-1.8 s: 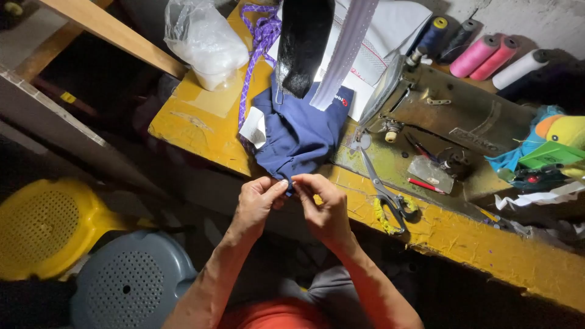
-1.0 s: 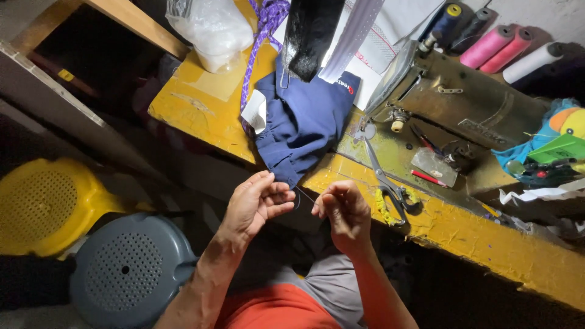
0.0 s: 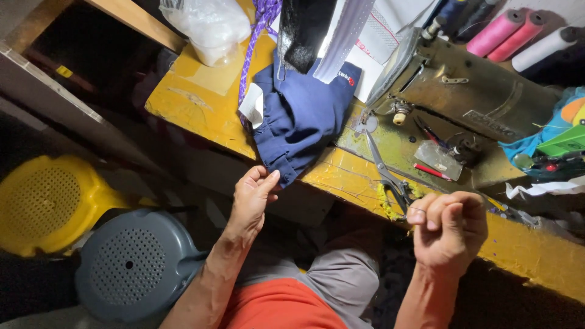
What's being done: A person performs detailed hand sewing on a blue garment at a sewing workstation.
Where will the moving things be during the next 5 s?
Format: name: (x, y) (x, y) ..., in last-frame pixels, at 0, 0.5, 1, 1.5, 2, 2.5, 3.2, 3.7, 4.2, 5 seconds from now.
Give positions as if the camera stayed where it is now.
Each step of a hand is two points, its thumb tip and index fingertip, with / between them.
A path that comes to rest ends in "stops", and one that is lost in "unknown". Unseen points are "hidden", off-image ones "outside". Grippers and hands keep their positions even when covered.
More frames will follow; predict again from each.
sewing needle with thread: (454, 202) (475, 180) (475, 185) (410, 182) (348, 180) (290, 178) (286, 174) (287, 174) (286, 175) (291, 169)
left hand: (278, 172)/(275, 177) (280, 171)/(275, 172) (281, 170)/(274, 172) (287, 174)/(281, 170) (282, 175)/(273, 165) (280, 169)/(272, 160) (279, 168)/(270, 162) (279, 168)/(272, 161) (280, 170)/(273, 164) (277, 169)/(269, 166)
right hand: (452, 209)/(447, 206) (466, 183)/(462, 188) (468, 183)/(469, 190) (238, 326)/outside (292, 229)/(284, 223) (294, 178)/(293, 176) (290, 175)/(289, 173) (289, 174)/(288, 172) (285, 176)/(287, 172) (297, 177)/(294, 181)

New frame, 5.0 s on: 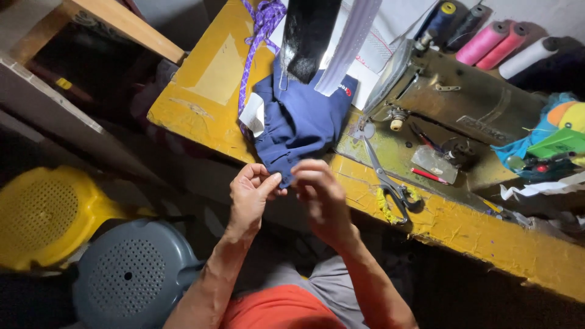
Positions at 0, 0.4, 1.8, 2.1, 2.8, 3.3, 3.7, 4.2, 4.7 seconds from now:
sewing needle with thread: (294, 174) (382, 209) (480, 181) (487, 268) (345, 210) (292, 189) (285, 181) stops
left hand: (278, 174)/(270, 172) (273, 175)/(264, 179) (277, 178)/(267, 178) (276, 179)/(263, 179) (283, 185)/(270, 176) (274, 181)/(260, 173) stops
right hand: (300, 181)/(297, 185) (383, 219)/(379, 217) (476, 176)/(466, 189) (481, 280)/(468, 286) outside (299, 195)/(296, 192) (290, 184)/(288, 183) stops

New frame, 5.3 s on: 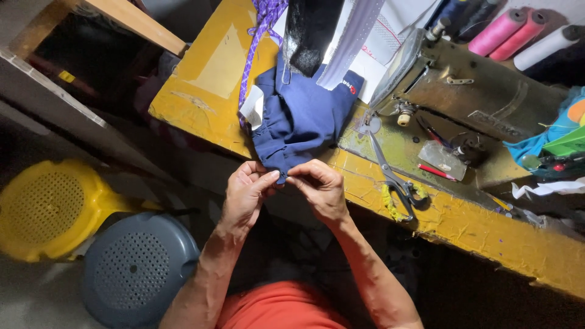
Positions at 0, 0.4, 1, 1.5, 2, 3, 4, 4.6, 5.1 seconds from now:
sewing needle with thread: (286, 176) (284, 174) (361, 213) (438, 194) (455, 174) hidden (287, 189) (282, 176) (281, 177)
left hand: (278, 172)/(269, 168) (280, 174)/(268, 169) (272, 174)/(269, 174) (272, 174)/(265, 175) (280, 176)/(277, 177) (275, 171)/(271, 172) (275, 175)/(266, 166) stops
right hand: (286, 178)/(287, 172) (286, 176)/(283, 167) (364, 218)/(362, 214) (434, 200)/(428, 198) (446, 178)/(456, 171) (456, 263)/(456, 262) (300, 198)/(293, 192) (289, 180)/(285, 176) (289, 180)/(284, 177)

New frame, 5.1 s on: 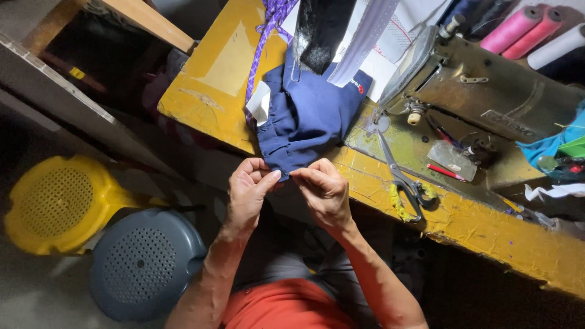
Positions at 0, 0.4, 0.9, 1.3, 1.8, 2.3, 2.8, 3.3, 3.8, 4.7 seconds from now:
sewing needle with thread: (288, 175) (288, 175) (290, 174) (281, 176) (344, 223) (441, 181) (453, 153) (445, 146) (397, 160) (294, 190)
left hand: (279, 171)/(270, 164) (281, 172)/(274, 167) (283, 174)/(276, 168) (284, 174)/(275, 171) (270, 170)/(264, 175) (274, 173)/(266, 170) (280, 180)/(268, 171) (279, 179)/(265, 172) (279, 178)/(266, 180) (277, 177)/(266, 171)
right hand: (296, 177)/(291, 175) (294, 176)/(291, 175) (295, 172)/(295, 169) (283, 173)/(282, 184) (345, 227)/(344, 221) (449, 187)/(441, 180) (455, 156)/(446, 155) (447, 149)/(440, 154) (454, 249)/(425, 267) (302, 197)/(296, 192)

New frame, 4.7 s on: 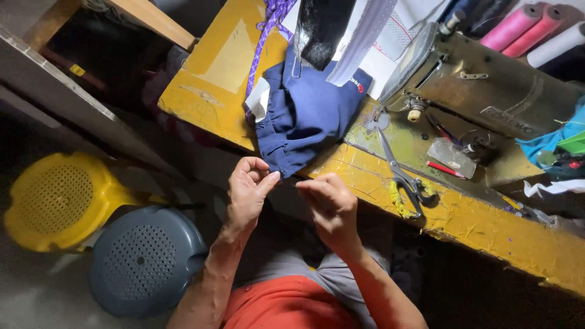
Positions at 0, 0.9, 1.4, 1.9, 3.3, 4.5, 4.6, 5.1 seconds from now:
navy blue garment: (306, 111) (307, 112) (307, 112) (306, 110) (306, 112) (305, 114) (304, 113) (316, 95)
sewing needle with thread: (294, 185) (288, 173) (289, 173) (289, 168) (373, 181) (451, 135) (453, 135) (490, 166)
left hand: (277, 173)/(266, 166) (277, 171)/(265, 166) (278, 170)/(268, 165) (276, 169)/(266, 164) (276, 176)/(263, 170) (279, 176)/(267, 175) (279, 175)/(266, 175) (293, 127)/(279, 119)
right hand: (302, 192)/(296, 187) (294, 176)/(292, 174) (291, 174)/(290, 172) (294, 174)/(291, 170) (378, 185)/(370, 183) (445, 136)/(441, 140) (448, 136)/(444, 142) (489, 166)/(477, 176)

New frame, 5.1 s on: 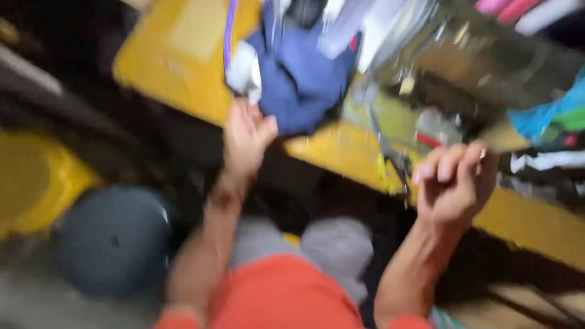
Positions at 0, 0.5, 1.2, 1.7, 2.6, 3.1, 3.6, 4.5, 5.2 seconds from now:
navy blue garment: (297, 80) (294, 94) (300, 86) (293, 89) (295, 88) (295, 87) (293, 89) stops
sewing needle with thread: (482, 154) (443, 145) (425, 135) (274, 129) (259, 156) (292, 139) (269, 135) (264, 139) (264, 140)
left hand: (273, 117)/(258, 108) (268, 137)/(254, 128) (261, 108)/(248, 101) (259, 125)/(246, 117) (269, 137)/(253, 126) (259, 131)/(245, 123) (253, 132)/(240, 129) stops
right hand: (481, 153)/(469, 164) (443, 145)/(441, 142) (428, 135)/(421, 135) (275, 137)/(272, 125) (259, 161)/(259, 167) (298, 140)/(294, 134) (275, 139)/(272, 140) (269, 141)/(269, 141) (263, 143)/(263, 139)

